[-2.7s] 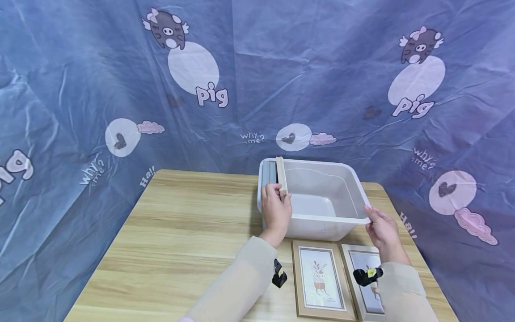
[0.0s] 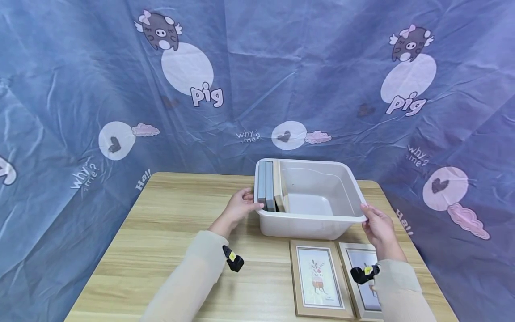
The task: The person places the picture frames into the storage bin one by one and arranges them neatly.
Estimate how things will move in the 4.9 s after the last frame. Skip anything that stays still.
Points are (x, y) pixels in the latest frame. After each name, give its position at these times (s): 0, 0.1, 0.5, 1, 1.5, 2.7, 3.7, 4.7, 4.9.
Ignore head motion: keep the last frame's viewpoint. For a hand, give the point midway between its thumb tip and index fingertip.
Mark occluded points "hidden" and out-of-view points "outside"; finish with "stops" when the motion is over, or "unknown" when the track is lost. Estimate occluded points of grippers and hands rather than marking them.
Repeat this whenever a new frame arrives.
cream white picture frame: (365, 280) (365, 280) (365, 280) (365, 280) (365, 280) (365, 280) (369, 277) (373, 276) (380, 272)
right hand: (370, 205) (370, 205) (370, 203) (370, 202) (384, 209) (365, 245) (362, 250) (365, 249) (374, 242)

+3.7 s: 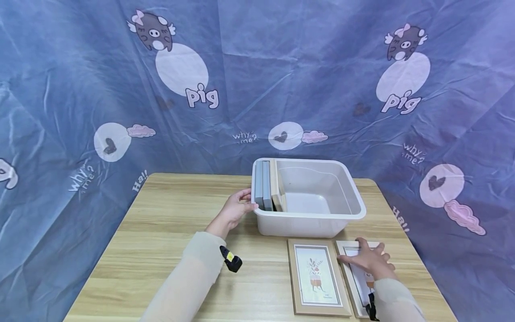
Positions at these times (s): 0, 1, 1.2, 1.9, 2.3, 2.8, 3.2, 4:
cream white picture frame: (365, 277) (369, 277) (375, 272) (399, 248) (406, 222) (398, 184) (367, 161) (319, 169)
right hand: (359, 250) (361, 249) (370, 242) (397, 225) (411, 207) (403, 178) (369, 160) (320, 172)

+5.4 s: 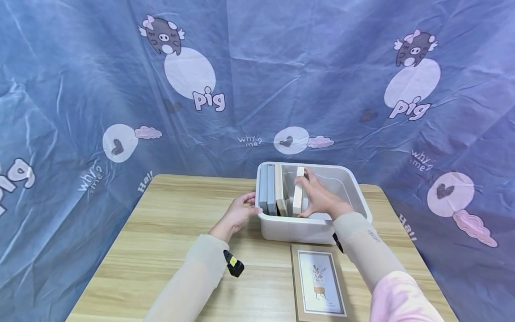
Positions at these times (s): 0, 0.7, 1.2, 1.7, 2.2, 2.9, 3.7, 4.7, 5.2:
cream white picture frame: (299, 191) (291, 191) (286, 190) stops
right hand: (302, 201) (294, 201) (292, 199) (294, 197) (294, 197) (301, 186) (309, 216) (302, 259) (309, 256)

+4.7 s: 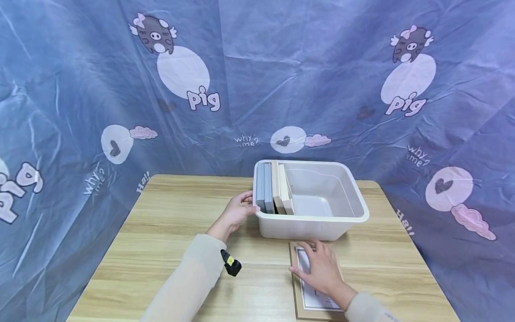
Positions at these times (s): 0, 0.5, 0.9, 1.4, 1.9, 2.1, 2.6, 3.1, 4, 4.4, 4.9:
tan wood picture frame: (317, 279) (317, 279) (317, 279) (317, 281) (318, 283) (319, 282) (321, 279) (320, 275) (336, 235) (342, 207) (338, 188)
right hand: (301, 258) (308, 254) (309, 252) (309, 253) (309, 253) (311, 251) (316, 249) (321, 246) (344, 223) (347, 195) (338, 171)

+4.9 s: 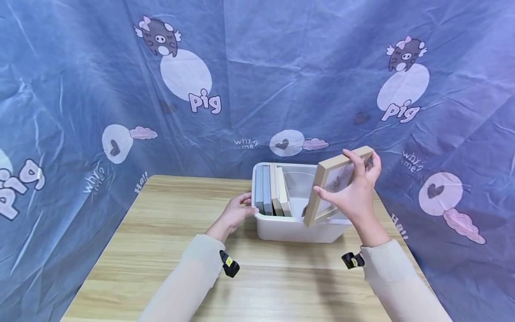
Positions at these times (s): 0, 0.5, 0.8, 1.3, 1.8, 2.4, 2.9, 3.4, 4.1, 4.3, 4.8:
tan wood picture frame: (338, 186) (331, 180) (325, 181) (310, 189) (305, 190) (301, 189) (300, 189) (302, 189) (312, 189) stops
right hand: (336, 172) (329, 166) (320, 172) (308, 190) (306, 196) (304, 195) (303, 194) (305, 193) (317, 193) stops

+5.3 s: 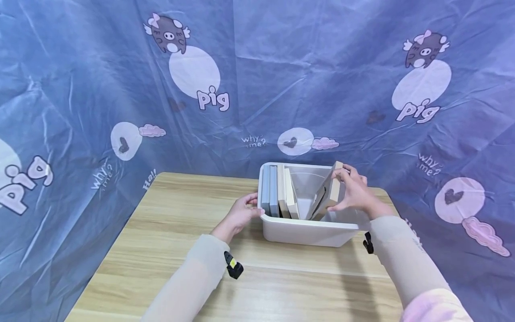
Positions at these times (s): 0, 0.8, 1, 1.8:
tan wood picture frame: (329, 191) (309, 194) (305, 193) (297, 195)
right hand: (337, 194) (313, 203) (309, 203) (303, 203)

